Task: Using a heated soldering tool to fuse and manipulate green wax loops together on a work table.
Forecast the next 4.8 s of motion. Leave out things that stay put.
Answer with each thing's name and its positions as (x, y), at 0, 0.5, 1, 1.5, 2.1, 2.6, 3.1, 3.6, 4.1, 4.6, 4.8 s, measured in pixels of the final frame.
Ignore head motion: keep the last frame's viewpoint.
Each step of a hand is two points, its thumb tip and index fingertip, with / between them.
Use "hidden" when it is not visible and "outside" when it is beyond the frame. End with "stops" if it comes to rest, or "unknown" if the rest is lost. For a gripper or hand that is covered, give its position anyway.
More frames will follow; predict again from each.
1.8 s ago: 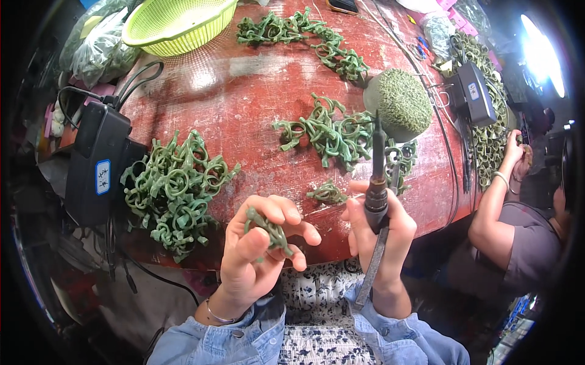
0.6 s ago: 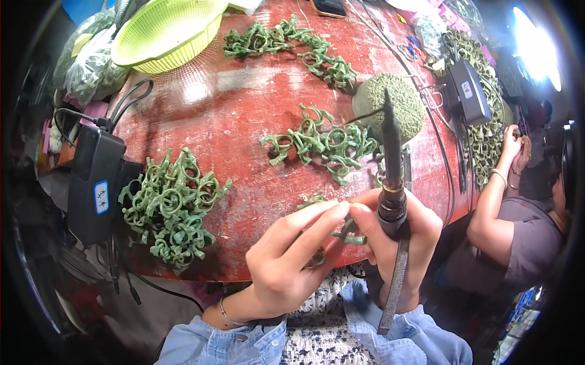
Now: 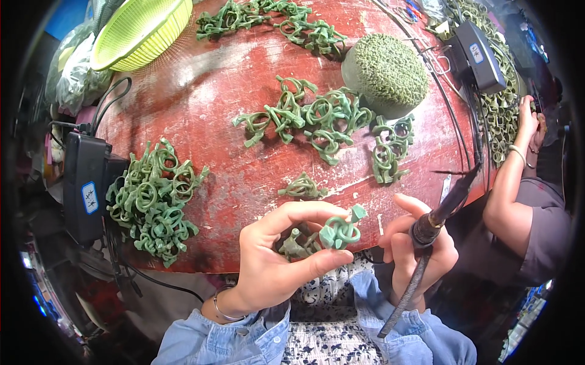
black soldering iron: (434, 219) (426, 227) (401, 247) (370, 250) (367, 248) (371, 247) (379, 248) (379, 248) (391, 243) (395, 242) (396, 241)
flat metal blade: (414, 278) (414, 274) (410, 268) (397, 269) (395, 267) (397, 267) (399, 267) (399, 268) (402, 268) stops
olive green wax loop piece: (297, 244) (305, 240) (290, 237) (281, 234) stops
teal green wax loop piece: (341, 229) (345, 222) (322, 219) (312, 215) (312, 212) (310, 213) (311, 213) (310, 211) (316, 215) (326, 216) (325, 216)
left hand: (347, 259)/(338, 213) (355, 253)/(332, 211) (341, 242)/(310, 206) (333, 239)/(304, 204) (334, 233)/(293, 199) (333, 238)/(305, 201) (333, 237)/(305, 201) (331, 236)/(304, 197) (328, 231)/(311, 191) (333, 232)/(313, 193) (335, 232)/(314, 192)
right hand: (395, 230)/(404, 197) (384, 242)/(406, 208) (373, 262)/(394, 225) (351, 266)/(376, 239) (350, 264)/(375, 237) (355, 260)/(376, 238) (360, 262)/(380, 240) (354, 265)/(377, 239) (366, 258)/(382, 238) (370, 257)/(382, 237) (371, 257)/(383, 238)

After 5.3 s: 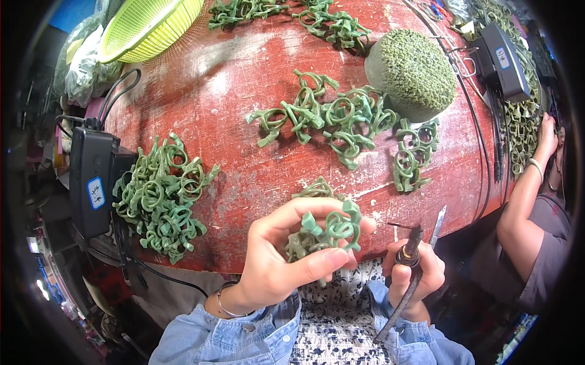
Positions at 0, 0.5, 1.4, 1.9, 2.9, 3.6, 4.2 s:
black soldering iron: (410, 250) (421, 246) (451, 247) (459, 229) (441, 255) (444, 257) (443, 267)
flat metal blade: (414, 278) (417, 282) (421, 284) (429, 278) (408, 285) (410, 283) (410, 291)
olive green wax loop piece: (300, 246) (303, 252) (309, 266) (307, 256) (315, 268) (319, 277) (314, 265)
teal green wax loop piece: (335, 227) (353, 238) (360, 251) (366, 250) (370, 264) (376, 266) (365, 259)
left hand: (346, 251)/(338, 205) (350, 257)/(334, 220) (357, 269)/(346, 230) (349, 270)/(345, 239) (361, 279)/(362, 238) (361, 267)/(361, 241) (359, 269)/(356, 235)
right hand: (385, 266)/(396, 245) (399, 266)/(398, 242) (373, 270)/(384, 248) (393, 261)/(387, 247) (379, 268)/(374, 261) (382, 268)/(376, 246) (379, 271)/(381, 257)

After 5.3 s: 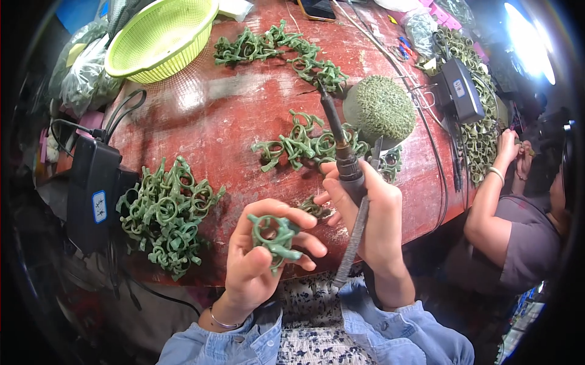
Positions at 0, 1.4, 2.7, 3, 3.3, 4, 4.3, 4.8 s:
black soldering iron: (345, 155) (401, 216) (410, 255) (416, 240) (441, 269) (435, 261) (424, 248) (367, 255)
flat metal blade: (360, 217) (398, 271) (409, 273) (419, 251) (410, 260) (425, 260) (426, 262) (385, 276)
teal green wax loop piece: (275, 239) (312, 225) (296, 244) (306, 246) (314, 253) (311, 257) (308, 249) (287, 242)
green wax loop piece: hidden (340, 214) (324, 227) (336, 232) (343, 238) (341, 241) (337, 236) (313, 224)
left hand: (258, 250)/(283, 203) (345, 229)/(340, 204) (331, 249)/(318, 227) (344, 252)/(328, 230) (349, 260)/(334, 238) (347, 260)/(330, 243) (339, 253)/(329, 229) (322, 241)/(305, 217)
right hand: (326, 183)/(336, 178) (366, 238)/(365, 224) (376, 277)/(377, 280) (389, 245)/(381, 234) (389, 267)/(376, 244) (386, 247)/(383, 230) (389, 245)/(392, 226) (351, 274)/(368, 251)

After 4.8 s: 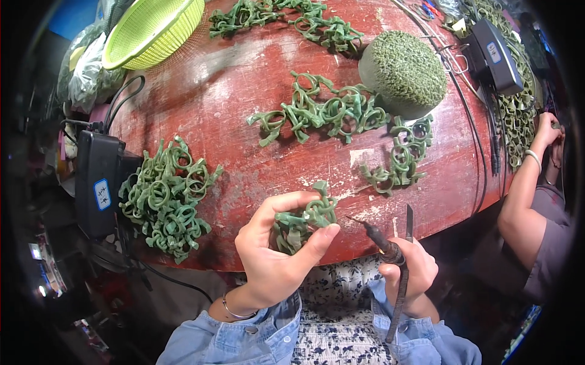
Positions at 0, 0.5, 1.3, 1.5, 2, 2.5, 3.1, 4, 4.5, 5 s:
black soldering iron: (386, 246) (375, 250) (386, 249) (390, 247) (406, 248) (407, 246) (426, 231) (468, 258) (457, 261) (455, 241)
flat metal blade: (404, 274) (399, 273) (405, 273) (408, 271) (413, 271) (409, 276) (435, 256) (439, 267) (433, 273) (431, 264)
teal green wax loop piece: (289, 228) (292, 227) (291, 228) (292, 230) (300, 232) (299, 237) (309, 235) (314, 253) (326, 262) (326, 266)
green wax loop piece: (321, 207) (321, 206) (321, 207) (321, 207) (333, 216) (340, 222) (345, 222) (361, 234) (371, 235) (372, 233)
left hand: (330, 229)/(312, 199) (330, 229)/(308, 196) (329, 229)/(310, 195) (330, 230)/(310, 195) (334, 231)/(323, 192) (337, 235)/(328, 200) (340, 244)/(339, 208) (356, 250)/(351, 215) (359, 253)/(357, 221) (358, 252)/(359, 227)
right hand: (364, 267)/(389, 241) (357, 269)/(386, 241) (362, 270)/(389, 243) (368, 270)/(391, 242) (387, 265)/(391, 246) (393, 270)/(386, 248) (386, 242)/(383, 221) (409, 269)/(395, 238) (398, 276)/(398, 237) (395, 258)/(399, 224)

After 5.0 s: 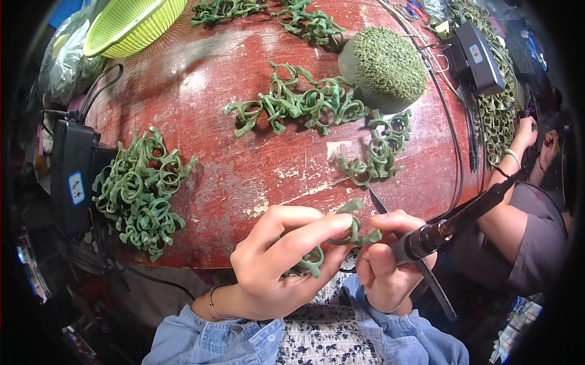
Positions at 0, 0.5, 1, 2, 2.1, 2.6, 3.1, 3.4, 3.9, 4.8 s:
black soldering iron: (439, 232) (442, 228) (450, 223) (448, 226) (444, 224) (430, 206) (419, 205) (422, 206) (421, 207) (409, 218)
flat metal blade: (416, 255) (420, 257) (425, 246) (422, 253) (420, 251) (410, 238) (408, 239) (410, 242) (409, 241) (406, 252)
teal green wax loop piece: (307, 261) (290, 241) (306, 250) (313, 272) (312, 272) (298, 262) (312, 270) (309, 253) (310, 251) (299, 250)
green wax loop piece: (353, 226) (351, 234) (360, 235) (356, 236) (355, 235) (373, 239) (368, 243) (366, 240) (364, 238) (353, 232)
left hand: (339, 246)/(341, 219) (339, 252)/(323, 208) (337, 238)/(350, 239) (357, 263)/(343, 224) (356, 264)/(342, 224) (352, 271)/(340, 222) (359, 269)/(358, 240) (366, 268)/(345, 223) (361, 263)/(347, 220) (342, 247)/(336, 226)
right hand: (379, 251)/(380, 216) (372, 247)/(375, 227) (382, 245)/(376, 226) (376, 252)/(380, 224) (375, 250)/(378, 222) (374, 247)/(375, 229) (372, 248)/(361, 235) (369, 250)/(362, 232) (372, 246)/(366, 229) (354, 253)/(350, 235)

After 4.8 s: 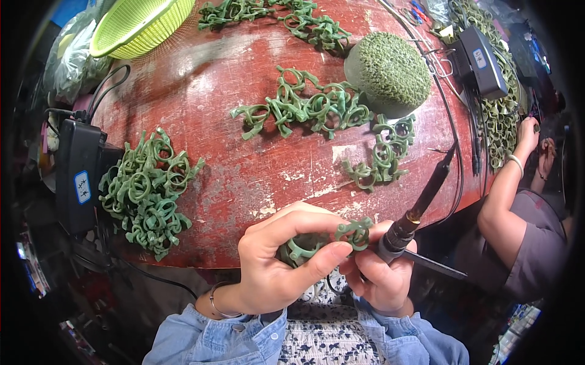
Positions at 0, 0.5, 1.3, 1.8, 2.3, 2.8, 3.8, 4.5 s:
black soldering iron: (410, 221) (406, 228) (403, 236) (386, 255) (416, 250) (417, 257) (375, 240) hidden
flat metal blade: (407, 255) (403, 260) (394, 265) (391, 279) (400, 269) (398, 279) (390, 273) hidden
teal green wax loop piece: (303, 250) (307, 252) (301, 258) (295, 247) (285, 248) (277, 245) hidden (268, 224)
green wax loop piece: (356, 234) (338, 235) (338, 243) (334, 241) (339, 254) (335, 246) hidden (321, 217)
left hand: (345, 249)/(339, 228) (352, 260)/(333, 236) (352, 265)/(321, 195) (347, 264)/(331, 218) (328, 254)/(330, 237) (326, 253)/(322, 237) unknown
right hand: (357, 254)/(352, 236) (355, 253)/(354, 230) (343, 258)/(348, 240) (328, 273)/(337, 248) (353, 261)/(357, 244) (367, 276)/(381, 229) (348, 265)/(376, 239) unknown

